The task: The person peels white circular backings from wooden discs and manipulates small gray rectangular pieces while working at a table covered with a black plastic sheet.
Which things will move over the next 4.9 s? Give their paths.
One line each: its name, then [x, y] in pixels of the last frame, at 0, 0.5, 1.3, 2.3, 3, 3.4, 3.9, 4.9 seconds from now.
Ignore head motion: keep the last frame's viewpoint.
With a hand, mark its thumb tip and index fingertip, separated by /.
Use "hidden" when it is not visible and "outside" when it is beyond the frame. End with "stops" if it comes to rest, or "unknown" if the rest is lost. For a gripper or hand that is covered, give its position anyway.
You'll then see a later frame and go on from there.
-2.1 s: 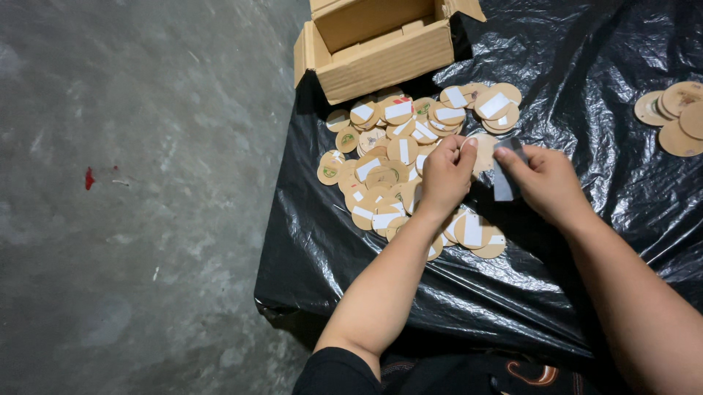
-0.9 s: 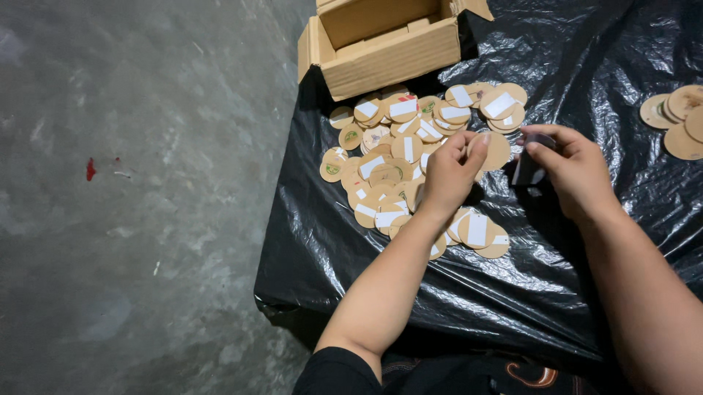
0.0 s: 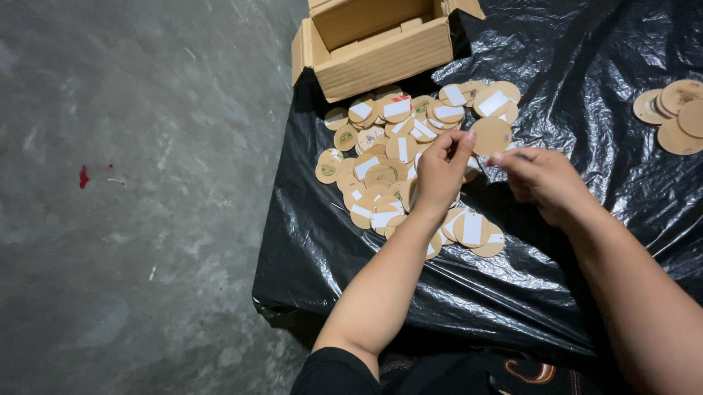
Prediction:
gray sandpaper piece: [523, 158] [526, 151] [529, 164] [533, 170] [532, 169] [533, 171] stops
plain tan wooden disc: [490, 137] [492, 155] [499, 166] [497, 162] [500, 168] [502, 173] [507, 177] [495, 168]
left hand: [471, 135]/[474, 145] [479, 142]/[470, 165] [486, 149]/[483, 165] [483, 144]/[475, 168] [490, 149]/[478, 171] [493, 153]/[480, 173] [499, 158]/[484, 176] [485, 147]/[476, 169]
right hand: [494, 158]/[492, 167] [528, 142]/[525, 127] [508, 148]/[508, 150] [519, 146]/[526, 149] [512, 151]/[521, 148] [512, 152]/[523, 153] [509, 153]/[518, 155] [513, 157]/[524, 159]

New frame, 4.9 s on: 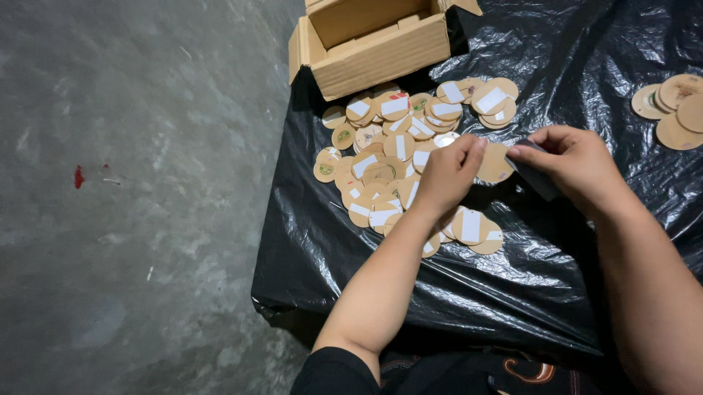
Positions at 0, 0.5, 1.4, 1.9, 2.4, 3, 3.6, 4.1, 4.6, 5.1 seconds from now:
gray sandpaper piece: [533, 171] [536, 173] [536, 175] [538, 171] [586, 154] [675, 136] [602, 108] [572, 109] [511, 133] [510, 134]
plain tan wooden disc: [493, 163] [492, 161] [490, 158] [495, 158] [563, 110] [683, 95] outside stops
wooden disc with green logo: hidden hidden hidden hidden hidden hidden hidden [443, 132] [462, 141] [473, 144]
left hand: [483, 142]/[474, 165] [480, 139]/[465, 166] [476, 137]/[465, 165] [479, 138]/[475, 163] [476, 140]/[484, 139] [480, 154]/[464, 117] [465, 158]/[471, 116] [421, 112]/[440, 102] [460, 139]/[469, 118] [472, 139]/[483, 126]
right hand: [511, 153]/[522, 154] [512, 156]/[521, 157] [509, 160]/[525, 164] [518, 147]/[534, 155] [578, 122]/[576, 113] outside/[685, 116] [604, 105]/[620, 92] [556, 134]/[587, 107] [510, 150]/[509, 135] [506, 150]/[499, 136]

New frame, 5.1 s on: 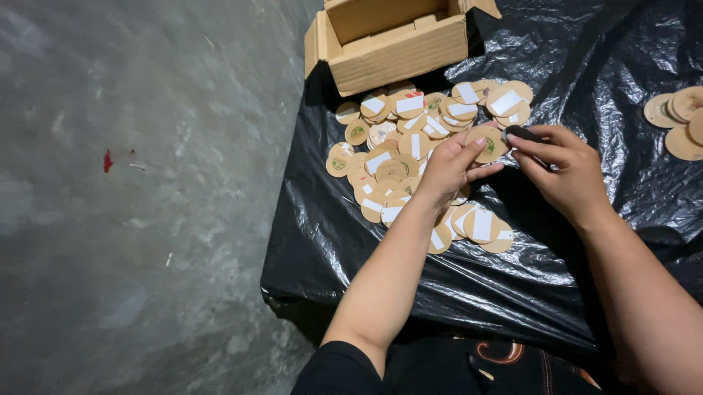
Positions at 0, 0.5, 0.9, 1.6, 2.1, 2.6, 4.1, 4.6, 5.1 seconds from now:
gray sandpaper piece: [524, 136] [523, 136] [525, 135] [525, 133] [520, 134] [523, 134] [525, 141] [527, 138] [540, 139]
wooden disc with green logo: [485, 144] [488, 145] [491, 146] [501, 150] [494, 152] [492, 152] [493, 153] [485, 148] [492, 149]
left hand: [485, 139]/[496, 127] [487, 140]/[498, 127] [490, 141]/[501, 129] [498, 142]/[501, 156] [484, 141]/[483, 158] [480, 138]/[476, 160] [483, 141]/[475, 162] [474, 136]/[469, 156] [479, 136]/[469, 159]
right hand: [518, 152]/[513, 137] [519, 154]/[504, 140] [524, 153]/[506, 140] [520, 153]/[509, 132] [522, 160]/[504, 137] [522, 159]/[505, 138] [518, 161]/[505, 141] [526, 155]/[511, 143] [538, 149]/[529, 126]

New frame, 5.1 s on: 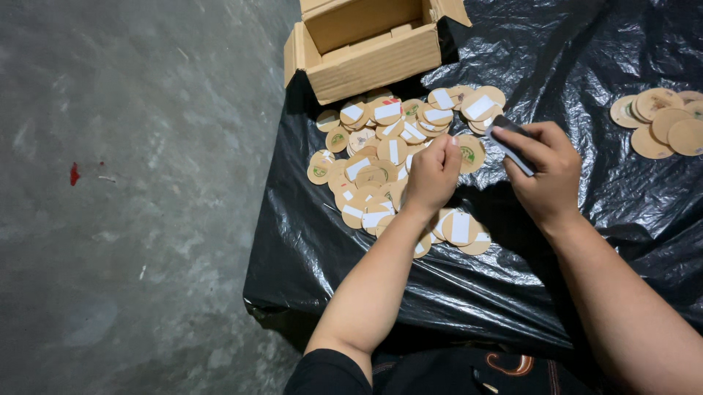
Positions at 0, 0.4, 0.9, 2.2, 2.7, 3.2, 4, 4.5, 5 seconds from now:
gray sandpaper piece: [512, 143] [502, 146] [501, 147] [492, 148] [486, 151] [485, 166] [500, 151] [493, 151] [492, 147]
wooden disc with green logo: [467, 154] [467, 154] [466, 150] [467, 156] [463, 153] [459, 149] [461, 140] [467, 146] [466, 146]
left hand: [454, 141]/[445, 164] [454, 142]/[448, 164] [451, 140]/[449, 162] [458, 142]/[454, 162] [451, 140]/[449, 159] [444, 140]/[446, 155] [450, 137]/[456, 154] [461, 141]/[464, 160] [458, 138]/[464, 155]
right hand: [511, 152]/[501, 130] [503, 154]/[485, 142] [502, 157]/[485, 139] [495, 162]/[479, 142] [486, 172]/[477, 147] [479, 180]/[477, 163] [496, 164]/[489, 141] [490, 169]/[483, 145] [494, 168]/[483, 137]

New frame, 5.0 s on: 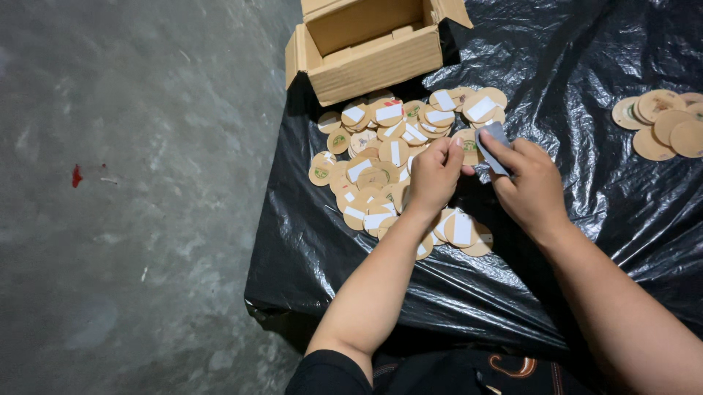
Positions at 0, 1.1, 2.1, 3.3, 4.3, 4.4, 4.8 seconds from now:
gray sandpaper piece: [493, 148] [496, 152] [504, 126] [510, 156] [524, 145] [534, 142] [515, 157]
wooden disc with green logo: [468, 147] [466, 145] [459, 137] [482, 164] [475, 155] [474, 152] [486, 163]
left hand: [459, 140]/[466, 157] [454, 139]/[461, 158] [445, 134]/[457, 150] [480, 150]/[485, 153] [464, 144]/[469, 151] [464, 143]/[467, 148] [479, 150]/[479, 161]
right hand: [496, 170]/[485, 139] [496, 170]/[486, 152] [511, 144]/[500, 127] [501, 150]/[496, 151] [520, 137]/[520, 128] [530, 133]/[528, 132] [500, 144]/[507, 148]

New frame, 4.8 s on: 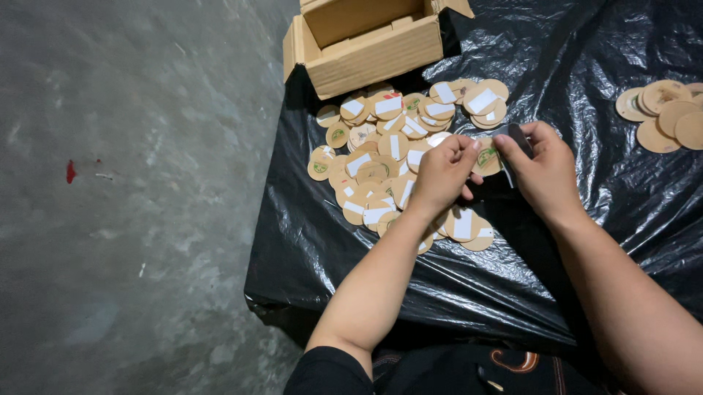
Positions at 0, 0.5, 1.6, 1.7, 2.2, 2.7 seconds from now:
gray sandpaper piece: [515, 150] [510, 151] [508, 152] [510, 152] [501, 159] [502, 162]
wooden disc with green logo: [485, 157] [479, 152] [476, 148] [484, 155] [473, 144] [475, 144]
left hand: [479, 144]/[478, 155] [470, 140]/[473, 148] [466, 137]/[467, 146] [476, 143]/[477, 152] [462, 135]/[463, 141] [467, 137]/[463, 142]

